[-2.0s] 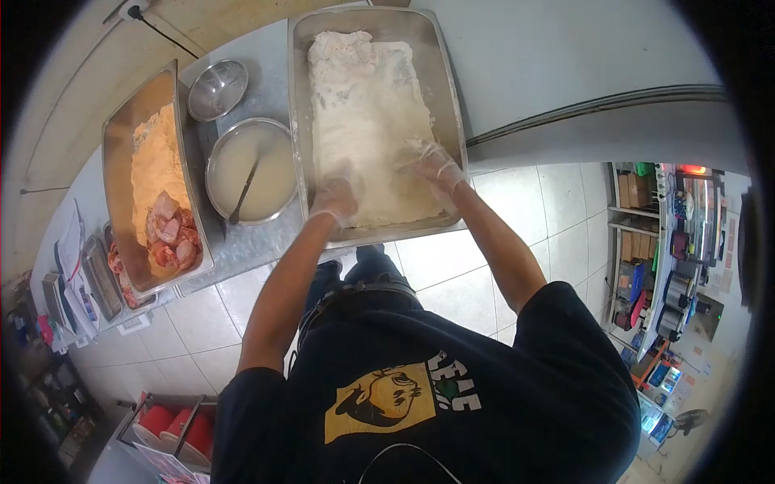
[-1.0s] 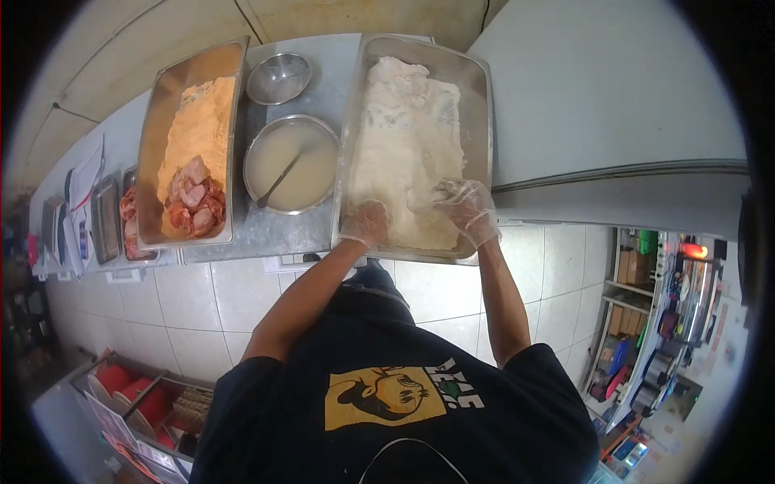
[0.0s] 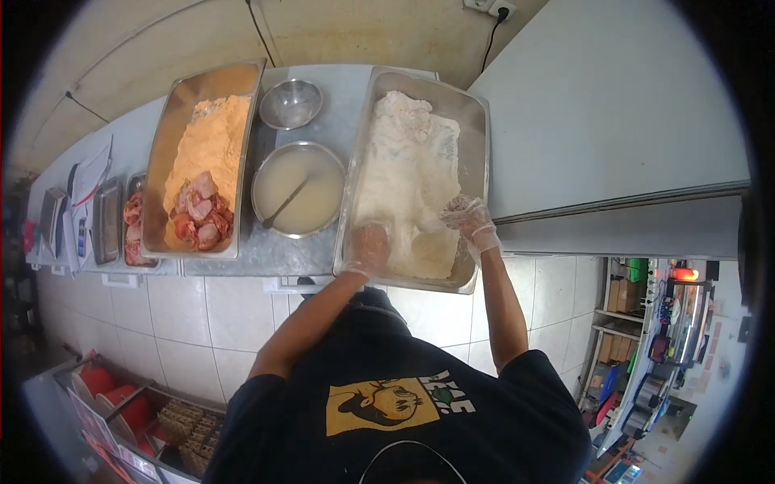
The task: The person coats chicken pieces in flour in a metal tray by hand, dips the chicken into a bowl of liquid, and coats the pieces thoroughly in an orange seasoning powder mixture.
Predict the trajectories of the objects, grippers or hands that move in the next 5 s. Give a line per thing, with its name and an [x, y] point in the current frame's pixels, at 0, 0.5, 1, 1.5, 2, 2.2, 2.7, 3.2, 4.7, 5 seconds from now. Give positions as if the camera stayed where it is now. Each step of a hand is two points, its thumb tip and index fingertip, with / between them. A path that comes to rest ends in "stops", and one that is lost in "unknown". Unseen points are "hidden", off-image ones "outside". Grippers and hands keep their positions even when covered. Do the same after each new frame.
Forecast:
white floured chicken piece: [455, 212] [462, 131] [442, 131] [442, 131] [442, 131] [442, 131] [442, 131] hidden hidden hidden
left hand: [386, 239]/[383, 236] [404, 219]/[399, 216] [416, 211]/[410, 206] [426, 160]/[419, 161] [431, 183]/[422, 192] [415, 176]/[406, 182] [193, 136]/[196, 132] [213, 161]/[214, 152] [201, 152]/[206, 153] [179, 160]/[182, 161]
right hand: [443, 210]/[450, 211] [461, 127]/[460, 125] [430, 160]/[428, 155] [436, 140]/[424, 140] [435, 181]/[432, 168] [428, 182]/[430, 163] [185, 152]/[197, 140] [204, 145]/[210, 151] [216, 152]/[220, 154] [208, 172]/[204, 161]

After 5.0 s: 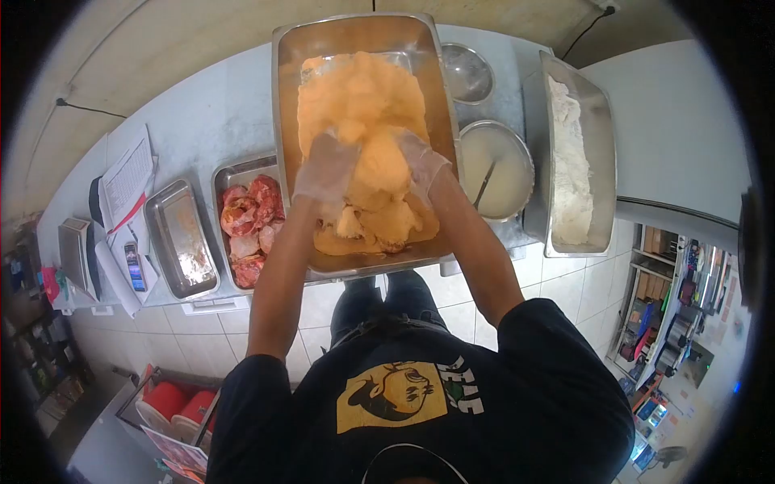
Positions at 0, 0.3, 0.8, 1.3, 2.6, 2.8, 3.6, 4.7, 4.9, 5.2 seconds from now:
pile of raw chicken pieces: [373, 221] [370, 227] [366, 192] [372, 202] [357, 196] [361, 199] [367, 190] [368, 210] [368, 202] [379, 208]
left hand: [359, 141]/[345, 141] [350, 221]/[346, 180] [353, 183]/[347, 152] [358, 206]/[334, 159] [362, 190]/[347, 168] [364, 181]/[344, 158] [368, 182]/[332, 149] [341, 202]/[343, 172] [354, 169]/[341, 130] [353, 183]/[342, 173]
right hand: [383, 153]/[371, 139] [401, 215]/[394, 185] [382, 184]/[392, 149] [393, 202]/[402, 168] [377, 186]/[365, 156] [384, 189]/[374, 144] [374, 169]/[379, 157] [392, 217]/[399, 178] [369, 193]/[378, 161] [389, 190]/[386, 172]

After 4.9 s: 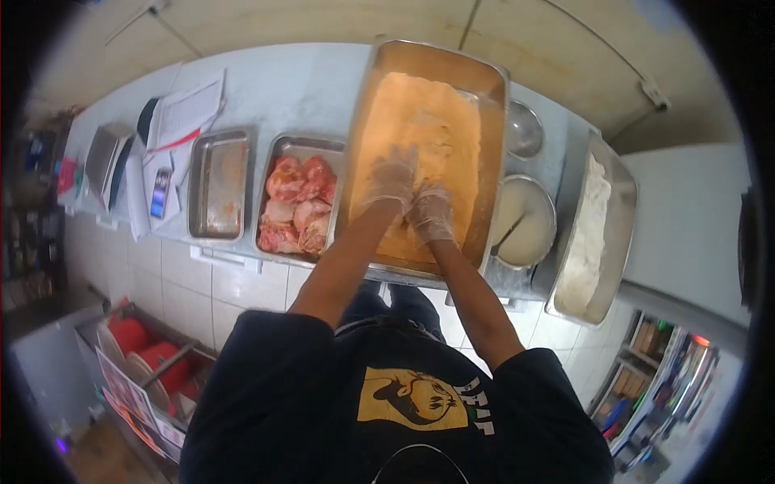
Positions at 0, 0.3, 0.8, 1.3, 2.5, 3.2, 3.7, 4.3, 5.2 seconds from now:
pile of raw chicken pieces: [408, 212] [415, 221] [411, 209] [409, 227] [412, 221] stops
left hand: [405, 179]/[407, 142] [400, 191]/[393, 180] [397, 195]/[388, 162] [395, 207]/[388, 185] [422, 140]/[439, 110] [418, 156]/[424, 135] [402, 157]/[397, 138] [413, 160]/[408, 129] [409, 161]/[404, 151]
right hand: [409, 206]/[426, 181] [427, 210]/[428, 194] [420, 213]/[437, 176] [425, 217]/[431, 197] [440, 159]/[447, 153] [432, 164]/[437, 160] [429, 159]/[432, 149] [424, 154]/[426, 147] [423, 163]/[427, 147]

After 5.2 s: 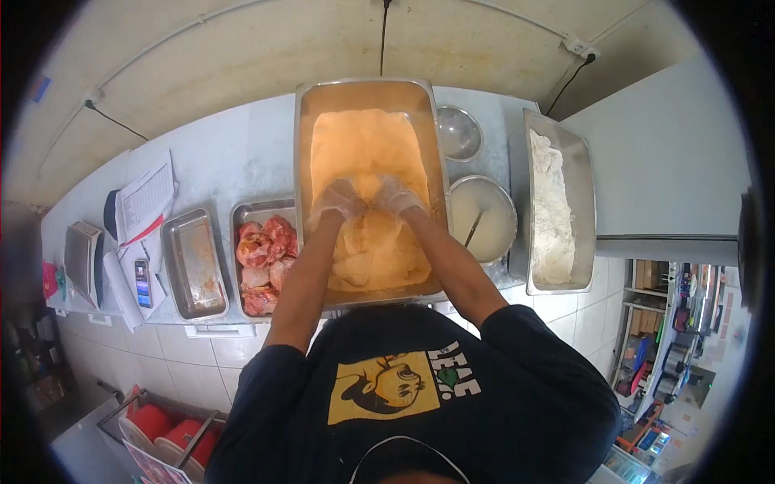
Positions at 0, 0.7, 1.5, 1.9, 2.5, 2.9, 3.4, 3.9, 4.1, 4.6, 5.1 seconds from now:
orange-coated chicken piece: [356, 203] [345, 196] [348, 189] [347, 191] [352, 190] [352, 186] [353, 192] [359, 194] [359, 196] [371, 193] [367, 195]
orange-coated chicken piece: [381, 200] [386, 198] [389, 189] [386, 190] [387, 189] [391, 191] [400, 195] [386, 189] [386, 189] [388, 197] [384, 219]
left hand: [359, 197]/[351, 188] [350, 201]/[344, 193] [346, 186]/[337, 179] [339, 188]/[336, 182] [346, 193]/[341, 185] [345, 185]/[343, 175] [352, 189]/[357, 179] [352, 200]/[353, 199] [352, 197]/[350, 196] [373, 196]/[383, 183] [370, 190]/[372, 183]
right hand: [372, 196]/[372, 178] [389, 210]/[387, 191] [400, 184]/[398, 174] [398, 188]/[401, 183] [396, 198]/[399, 195] [403, 187]/[405, 183] [402, 191]/[397, 185] [397, 195]/[401, 191] [397, 192]/[397, 192] [398, 202]/[392, 177] [389, 214]/[375, 186]

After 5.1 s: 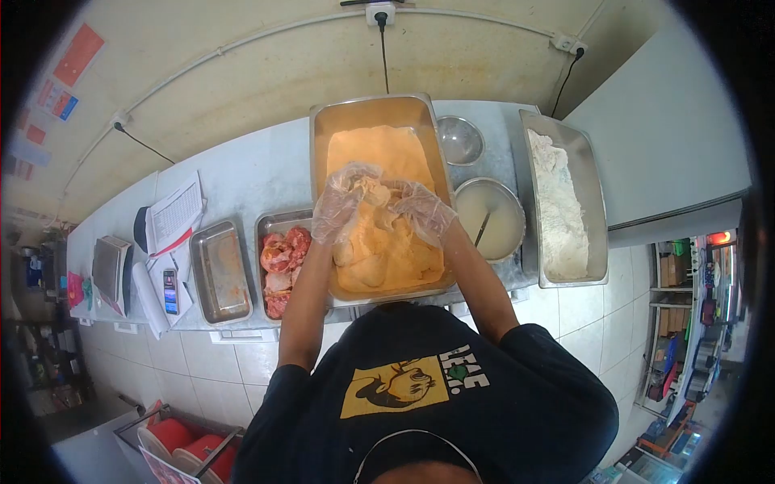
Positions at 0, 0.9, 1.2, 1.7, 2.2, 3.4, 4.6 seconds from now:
orange-coated chicken piece: [372, 192] [368, 180] [364, 177] [378, 186] [380, 181] [503, 211] [495, 214]
orange-coated chicken piece: [390, 215] [383, 207] [390, 205] [384, 210] hidden [507, 226] [500, 230]
left hand: [372, 185]/[374, 180] [360, 166]/[360, 155] [350, 164]/[353, 154] [375, 185]/[377, 172] [371, 174]/[373, 166] [328, 183]/[342, 176] [366, 210]/[359, 207]
right hand: [394, 209]/[381, 187] [385, 197]/[384, 176] [392, 186]/[388, 175] [391, 192]/[388, 183] [372, 183]/[371, 183] [516, 217]/[517, 215] [510, 216]/[512, 215]

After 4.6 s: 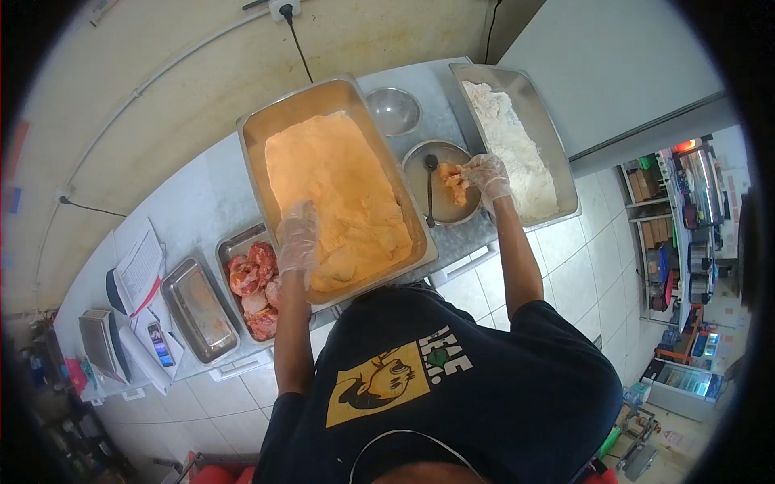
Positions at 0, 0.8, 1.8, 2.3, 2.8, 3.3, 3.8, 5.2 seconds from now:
orange-coated chicken piece: [448, 174] [453, 172] [326, 135] [304, 161] stops
orange-coated chicken piece: [458, 189] [463, 185] [340, 141] [324, 161] [324, 161] [324, 161] [324, 161] hidden
orange-coated chicken piece: hidden [317, 217] [306, 194] [319, 201] [383, 165] [356, 194] [363, 219] hidden
orange-coated chicken piece: hidden hidden hidden hidden [377, 209] [333, 197] [335, 200] [339, 184]
left hand: [314, 208]/[307, 207] [323, 220]/[319, 216] [315, 200]/[308, 185] [322, 204]/[313, 198] [389, 213]/[378, 200] [342, 206]/[337, 186] [344, 205]/[342, 195] [324, 191]/[331, 169]
right hand: [464, 173]/[466, 171] [471, 169]/[473, 165] [339, 129]/[342, 134] [349, 187]/[349, 175] [378, 160]/[380, 151] [363, 201]/[352, 179] [352, 208]/[343, 194] [337, 186]/[339, 184]

